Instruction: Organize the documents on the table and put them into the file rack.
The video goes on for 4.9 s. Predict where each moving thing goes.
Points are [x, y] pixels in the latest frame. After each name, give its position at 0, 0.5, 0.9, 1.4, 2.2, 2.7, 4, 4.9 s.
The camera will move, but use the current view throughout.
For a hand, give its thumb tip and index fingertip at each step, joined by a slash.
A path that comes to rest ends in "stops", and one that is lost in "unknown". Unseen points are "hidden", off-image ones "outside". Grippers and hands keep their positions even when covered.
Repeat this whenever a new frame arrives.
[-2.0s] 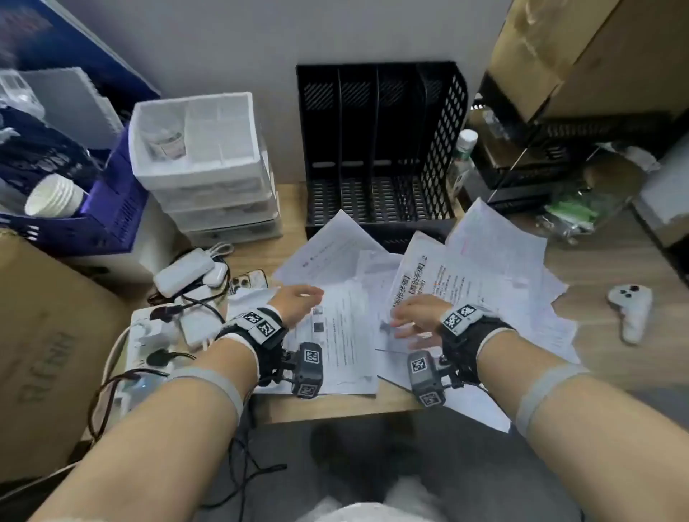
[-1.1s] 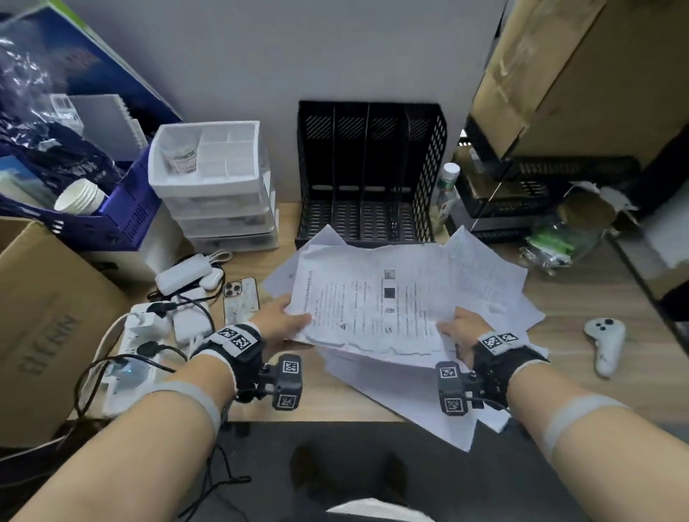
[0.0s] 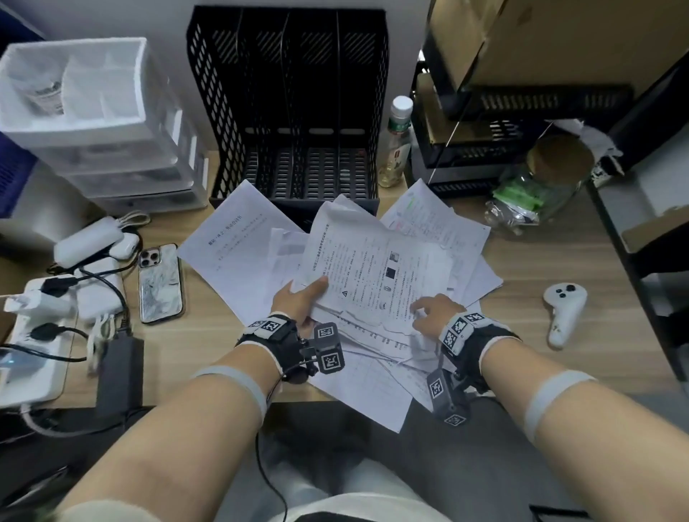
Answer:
printed test papers with small pictures: [375, 269] [363, 231] [320, 238] [313, 234] [301, 230] [240, 123] [233, 68] [233, 77]
left hand: [332, 276]/[322, 284] [313, 199]/[315, 185] [288, 237]/[282, 229] [276, 232]/[280, 241] [271, 250]/[269, 247] [208, 193]/[216, 211] [242, 201]/[198, 124] [225, 166]/[228, 142]
right hand: [419, 320]/[409, 314] [404, 221]/[409, 208] [361, 246]/[364, 241] [351, 245]/[348, 244] [337, 228]/[338, 228] [240, 134]/[290, 103] [211, 41]/[228, 28] [199, 82]/[204, 77]

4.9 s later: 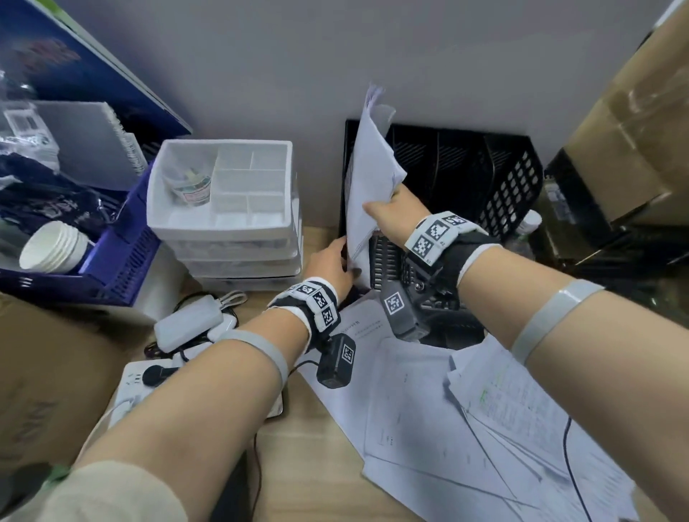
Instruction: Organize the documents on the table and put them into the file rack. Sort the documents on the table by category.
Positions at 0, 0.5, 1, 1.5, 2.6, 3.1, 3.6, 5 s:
printed test papers with small pictures: [369, 183] [357, 222] [374, 235] stops
agreement sheets with short text: [350, 334] [350, 334] [333, 328] [358, 340] [387, 435] [457, 504] outside outside
typed text document: hidden hidden hidden hidden hidden hidden [521, 435] [601, 386]
printed form sheets: hidden hidden [419, 417] [430, 424] hidden [502, 476] stops
highlighted notes pages: [517, 398] [517, 398] [517, 398] [517, 398] [517, 398] [551, 376] [558, 365] hidden
left hand: [352, 269]/[353, 242] [351, 279]/[347, 272] [320, 369]/[287, 362] [340, 386]/[338, 389] [347, 398]/[347, 394] [352, 403]/[351, 397] [366, 395]/[342, 377] [529, 388]/[486, 331]
right hand: [369, 207]/[366, 197] [357, 253]/[360, 252] [436, 369]/[429, 365] [462, 416]/[454, 395] [440, 420]/[435, 418] [527, 498]/[547, 449] [583, 464]/[572, 425] outside/[668, 410]

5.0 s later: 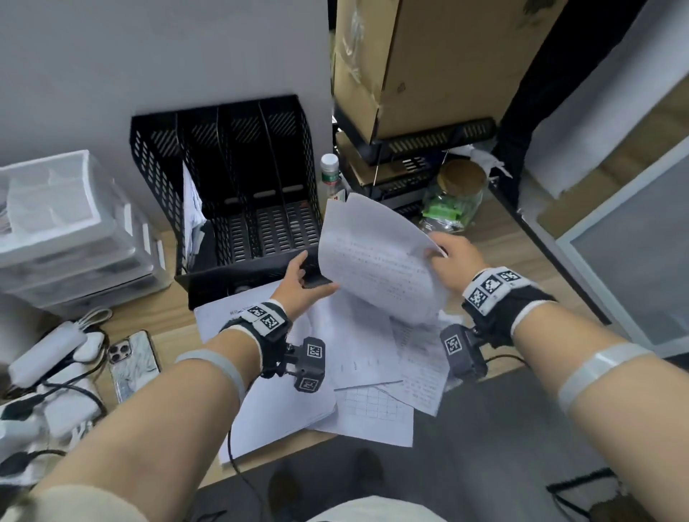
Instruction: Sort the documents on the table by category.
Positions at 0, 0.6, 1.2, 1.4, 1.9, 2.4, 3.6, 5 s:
agreement sheets with short text: [264, 377] [264, 377] [264, 377] [264, 377] [264, 377] [264, 377] [170, 371] [211, 396]
typed text document: [379, 258] [331, 263] [267, 253] [282, 280] [277, 308] [300, 306] [316, 350] [227, 294]
left hand: [338, 282]/[309, 255] [286, 266]/[293, 263] [238, 273]/[241, 266] [221, 279]/[191, 271] [248, 291]/[245, 303] [245, 310]/[258, 308] [143, 371]/[147, 350] [198, 377]/[185, 373]
right hand: [435, 257]/[421, 257] [390, 287]/[383, 284] [333, 303]/[331, 294] [365, 280]/[354, 279] [293, 242]/[299, 249] [324, 309]/[333, 305] [355, 338]/[349, 348] [272, 377]/[273, 370]

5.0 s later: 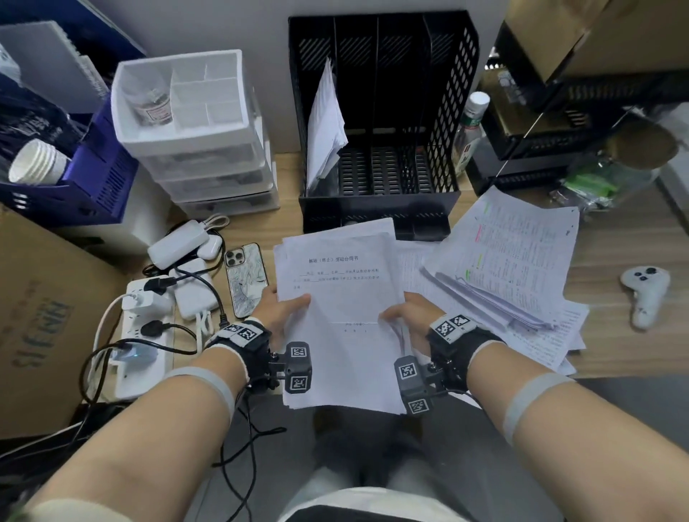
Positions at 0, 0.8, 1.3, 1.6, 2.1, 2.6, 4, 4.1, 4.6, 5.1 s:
agreement sheets with short text: [342, 317] [364, 274] stops
contract with title cover page: hidden hidden hidden hidden hidden hidden [553, 287] [570, 285] outside [620, 302]
printed form sheets: [415, 269] [415, 269] [415, 269] [415, 269] [415, 269] [415, 269] [476, 256] [483, 257] [539, 302] [394, 309]
highlighted notes pages: [511, 256] [527, 244] [534, 243] [539, 241] [536, 244] [557, 249] [576, 216] [580, 216] [518, 243] [518, 243]
left hand: [312, 298]/[296, 292] [328, 282]/[302, 270] [435, 265]/[416, 260] [454, 263]/[435, 267] [448, 275]/[454, 262] [504, 295]/[501, 283] [464, 266]/[449, 263] [466, 267]/[450, 267] [526, 332]/[515, 300] [552, 291]/[546, 264]
right hand: [382, 316]/[381, 310] [541, 265]/[532, 268] [498, 317]/[495, 293] [502, 327]/[506, 289] [527, 314]/[536, 294] [559, 333]/[556, 341] [580, 318]/[569, 322] [606, 308]/[591, 307] outside [614, 381]/[626, 365]

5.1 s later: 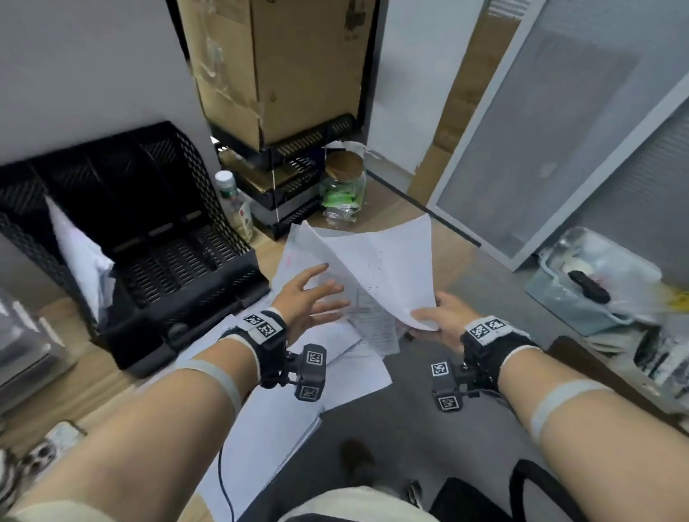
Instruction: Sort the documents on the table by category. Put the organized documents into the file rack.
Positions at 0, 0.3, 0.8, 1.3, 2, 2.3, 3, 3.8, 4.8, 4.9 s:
contract with title cover page: [382, 267] [288, 318] [235, 394] [229, 414] [180, 327] [198, 333] [170, 259] [123, 197] [117, 240] [129, 247]
left hand: [339, 287]/[330, 270] [283, 330]/[264, 310] [193, 440]/[193, 439] [187, 430]/[142, 430] [131, 360]/[130, 356] [157, 359]/[150, 345] [135, 324]/[152, 311] [165, 298]/[114, 256] [141, 298]/[144, 302] [164, 331]/[168, 335]
right hand: [409, 317]/[411, 302] [316, 380]/[313, 361] [302, 356]/[322, 356] [255, 384]/[264, 372] [226, 320]/[206, 301] [236, 334]/[231, 314] [74, 315]/[133, 255] [113, 200]/[120, 187] [142, 268]/[146, 266] [181, 287]/[190, 288]

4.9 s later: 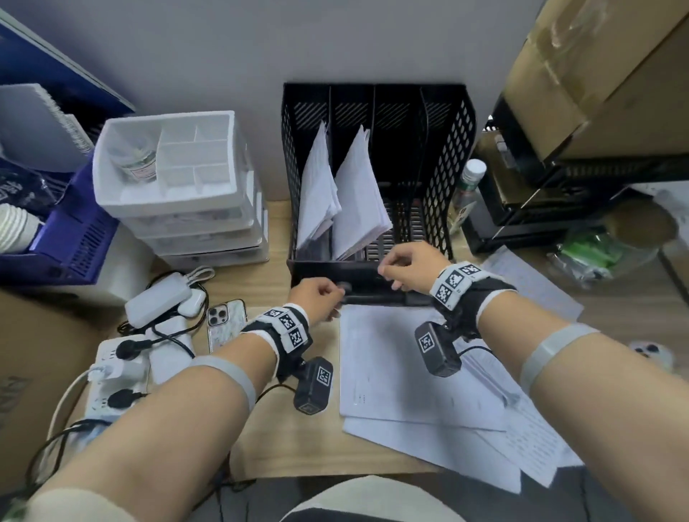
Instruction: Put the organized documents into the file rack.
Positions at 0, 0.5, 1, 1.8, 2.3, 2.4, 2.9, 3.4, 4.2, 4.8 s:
printed form sheets: [404, 366] [393, 368] [376, 366] [435, 342] [502, 365] [497, 380] [480, 385] [435, 400] [326, 279] [374, 261]
table sheet with dark header bar: [441, 450] [441, 450] [441, 450] [441, 450] [419, 419] [411, 416] [377, 381] [321, 372] [290, 302] [352, 277]
left hand: [340, 293]/[342, 300] [358, 387]/[358, 377] [314, 321]/[335, 315] [396, 343]/[402, 329] [384, 375]/[367, 354] [381, 375]/[360, 352] [347, 350]/[355, 349] [281, 335]/[283, 332] [230, 239]/[238, 264] [316, 278]/[322, 264]
right hand: [379, 270]/[384, 273] [403, 445]/[406, 386] [426, 353]/[433, 300] [493, 344]/[481, 338] [565, 386]/[557, 385] [561, 403]/[555, 407] [541, 405]/[525, 395] [488, 406]/[478, 401] [379, 279]/[378, 267] [415, 274]/[420, 244]

